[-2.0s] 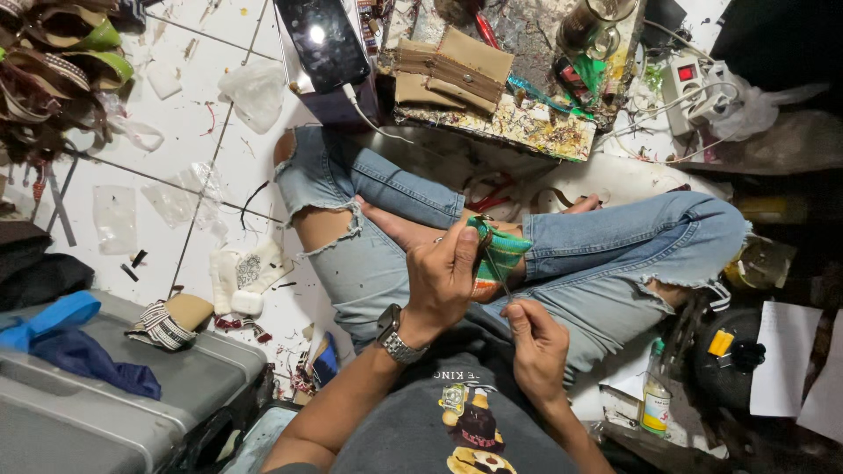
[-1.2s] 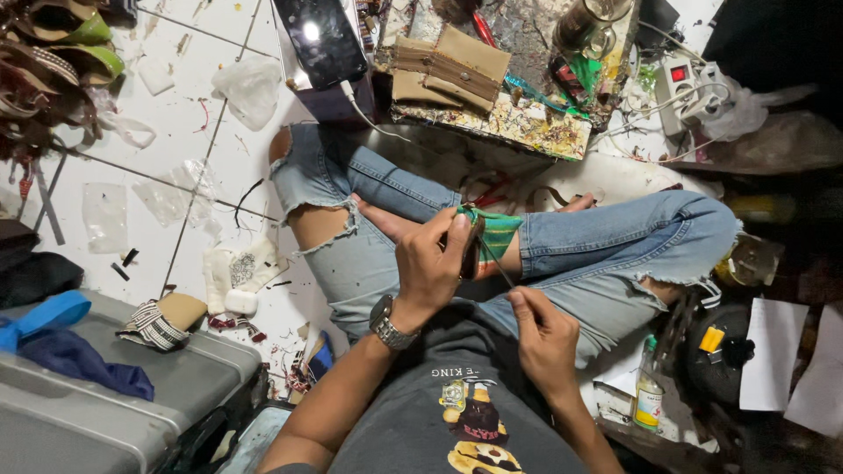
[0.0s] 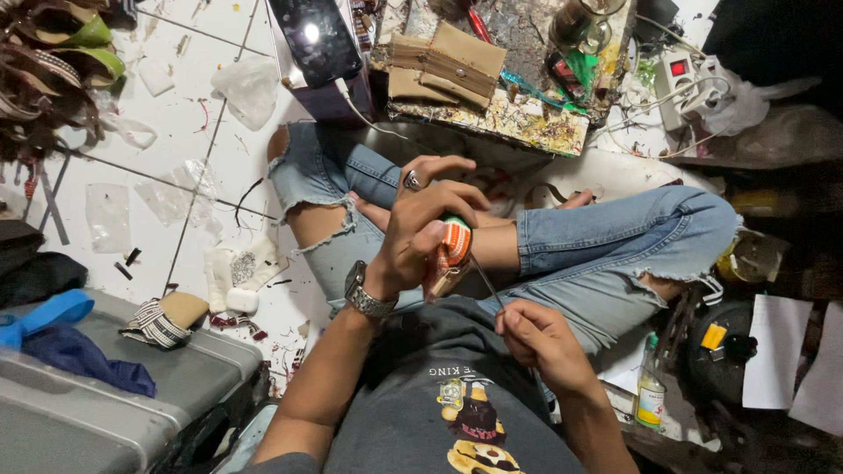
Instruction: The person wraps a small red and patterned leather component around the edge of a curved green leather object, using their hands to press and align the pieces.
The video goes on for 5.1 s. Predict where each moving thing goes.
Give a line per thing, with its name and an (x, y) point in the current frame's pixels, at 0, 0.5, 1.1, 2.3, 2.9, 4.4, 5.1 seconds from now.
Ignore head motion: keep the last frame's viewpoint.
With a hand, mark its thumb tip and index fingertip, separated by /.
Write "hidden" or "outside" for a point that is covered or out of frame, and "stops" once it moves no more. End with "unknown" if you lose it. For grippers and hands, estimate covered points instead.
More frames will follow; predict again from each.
green and orange woven pouch: (452, 248) (403, 249) (411, 257) (467, 255) (475, 269) (480, 279) (456, 269)
thin metal rod tool: (486, 280) (468, 267) (472, 271) (496, 257) (505, 268) (505, 285) (492, 276)
left hand: (444, 223)/(471, 225) (374, 182)/(417, 223) (397, 179)/(441, 232) (445, 208)/(481, 213) (452, 224)/(498, 234) (455, 237)/(479, 245) (442, 219)/(475, 225)
right hand: (509, 315)/(500, 333) (507, 306)/(501, 306) (508, 301)/(507, 310) (512, 288)/(503, 293) (520, 295)/(509, 293) (518, 306)/(510, 315) (503, 300)/(497, 318)

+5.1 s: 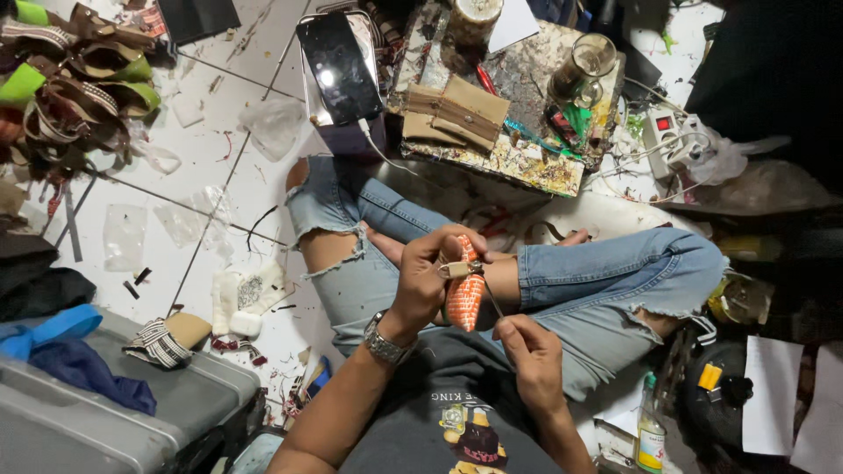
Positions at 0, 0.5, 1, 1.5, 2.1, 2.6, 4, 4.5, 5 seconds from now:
green and orange woven pouch: (464, 288) (480, 302) (478, 293) (480, 300) (485, 299) (488, 308) (469, 309) (476, 292) (469, 298)
thin metal rod tool: (494, 302) (506, 312) (507, 311) (509, 310) hidden hidden (503, 320) (504, 308) (506, 296)
left hand: (453, 241)/(482, 249) (472, 255)/(491, 261) (463, 251)/(491, 243) (478, 257)/(495, 263) (479, 256)/(498, 267) (478, 262)/(505, 272) (454, 260)/(486, 278) (481, 265)/(488, 270) (467, 253)/(485, 283)
right hand: (504, 325)/(499, 343) (515, 333)/(506, 339) (509, 323)/(500, 330) (520, 327)/(513, 329) (496, 340)/(490, 352) (519, 337)/(512, 344) (509, 332)/(503, 341) (510, 326)/(502, 337) (502, 331)/(495, 348)

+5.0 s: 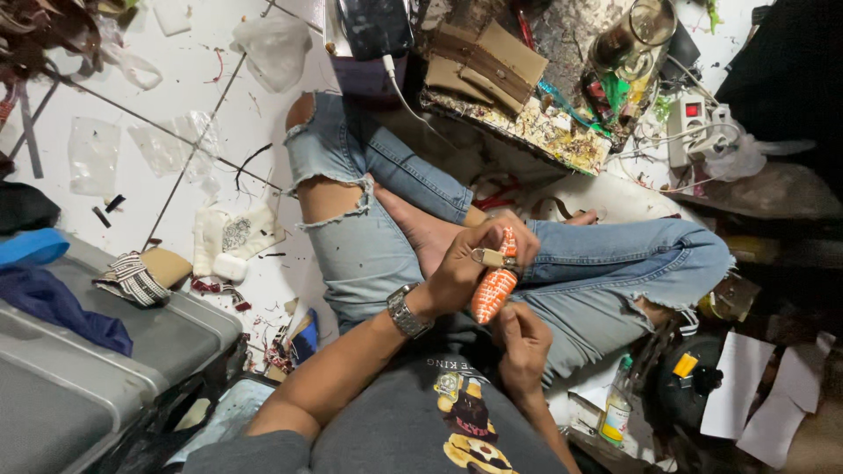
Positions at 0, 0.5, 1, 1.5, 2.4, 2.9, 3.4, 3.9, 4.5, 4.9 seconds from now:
green and orange woven pouch: (495, 280) (535, 227) (524, 222) (509, 202) (565, 153) (571, 153) (572, 182) (492, 207) (497, 201) (499, 198)
thin metal rod tool: (519, 277) (524, 264) (557, 260) (531, 243) (503, 256) (501, 255) (508, 240) (513, 178) stops
left hand: (501, 232)/(512, 266) (514, 218)/(528, 210) (486, 211)/(500, 196) (498, 196)/(506, 193) (585, 218)/(577, 203) (591, 214)/(584, 204) (564, 181)/(561, 176) (490, 177)/(482, 186) (495, 172)/(483, 185) (497, 170)/(485, 184)
right hand: (508, 311)/(497, 327) (543, 294)/(540, 289) (564, 285)/(561, 284) (540, 276)/(536, 274) (506, 275)/(511, 272) (507, 276)/(511, 271) (538, 240)/(539, 236) (525, 188)/(531, 206) (523, 184)/(538, 212) (522, 181)/(535, 209)

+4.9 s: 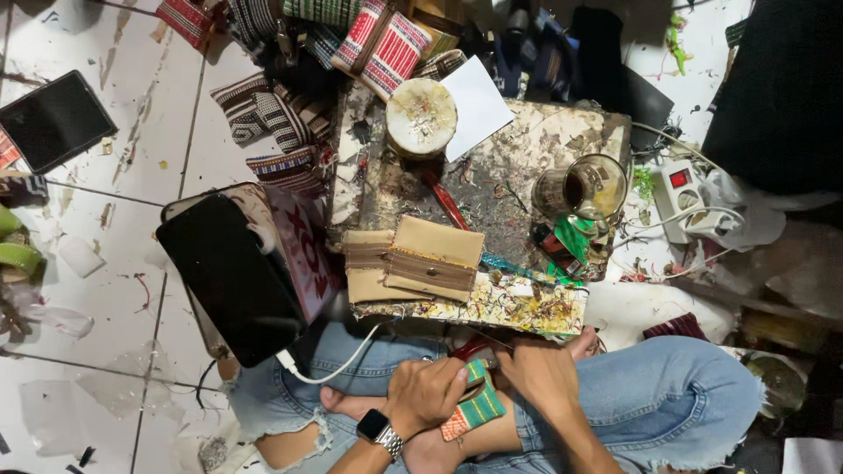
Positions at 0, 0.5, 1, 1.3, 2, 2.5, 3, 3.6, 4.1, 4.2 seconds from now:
right hand: (500, 347)/(522, 373) (497, 347)/(526, 380) (494, 344)/(521, 373) (493, 345)/(522, 379) (496, 342)/(520, 371) (496, 345)/(522, 371) (496, 339)/(511, 335) (497, 339)/(516, 360) (494, 337)/(514, 357) (493, 338)/(516, 365)

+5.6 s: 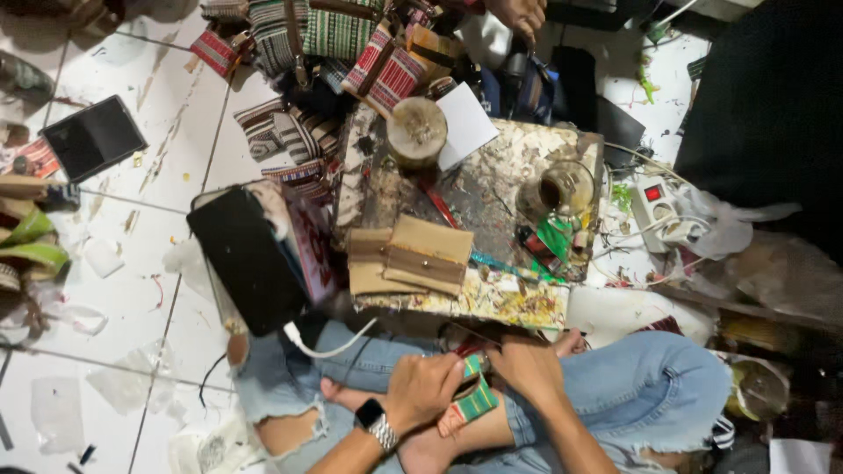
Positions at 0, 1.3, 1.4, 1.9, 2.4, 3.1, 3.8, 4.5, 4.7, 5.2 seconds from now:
green and orange woven pouch: (468, 400) hidden hidden hidden (319, 230) (487, 403) outside outside outside outside
thin metal rod tool: (477, 334) (503, 403) (503, 401) (503, 402) (505, 401) (545, 424) outside outside outside outside
left hand: (460, 364)/(446, 379) (295, 206)/(285, 231) (293, 194)/(270, 224) (197, 174)/(199, 216) (337, 233)/(300, 268) (438, 405)/(452, 380) outside outside outside outside
right hand: (488, 345)/(505, 360) (517, 420)/(532, 416) (517, 420)/(533, 417) (518, 419)/(530, 417) (517, 415)/(534, 417) (546, 461)/(535, 438) outside outside outside outside

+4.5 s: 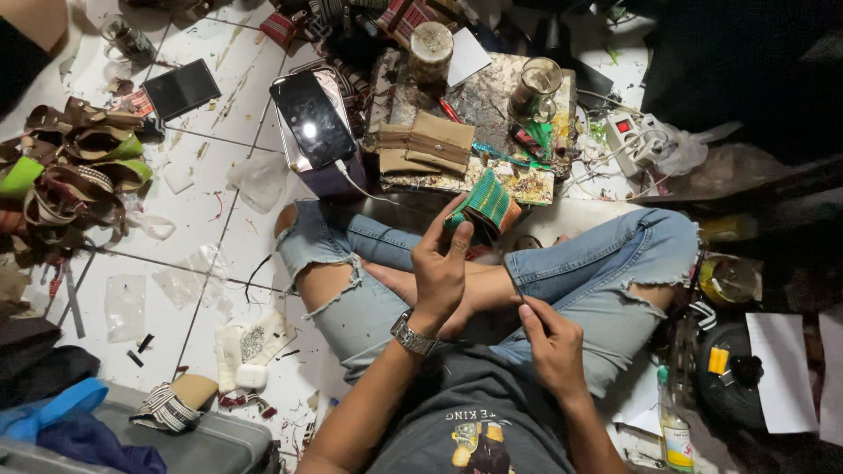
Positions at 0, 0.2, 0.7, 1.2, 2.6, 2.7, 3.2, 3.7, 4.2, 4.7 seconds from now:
green and orange woven pouch: (485, 209) (499, 228) (460, 222) (443, 232) (465, 256) (465, 258) (453, 230) (474, 210) (492, 194) (487, 189)
thin metal rod tool: (512, 279) (515, 279) (486, 277) (481, 283) (499, 293) (501, 293) (497, 278) (489, 284) (469, 295) (472, 296)
left hand: (467, 223)/(463, 197) (482, 242)/(474, 214) (448, 242)/(451, 196) (402, 249)/(446, 191) (451, 235)/(470, 229) (456, 236)/(471, 232) (440, 204)/(449, 207) (538, 205)/(521, 217) (528, 235)/(532, 237) (515, 231)/(508, 227)
right hand: (525, 311)/(518, 299) (527, 315)/(517, 302) (507, 315)/(495, 308) (503, 316)/(492, 310) (512, 313)/(498, 315) (512, 312)/(500, 315) (516, 313)/(504, 316) (503, 311)/(500, 308) (485, 317)/(486, 312) (487, 317)/(487, 313)

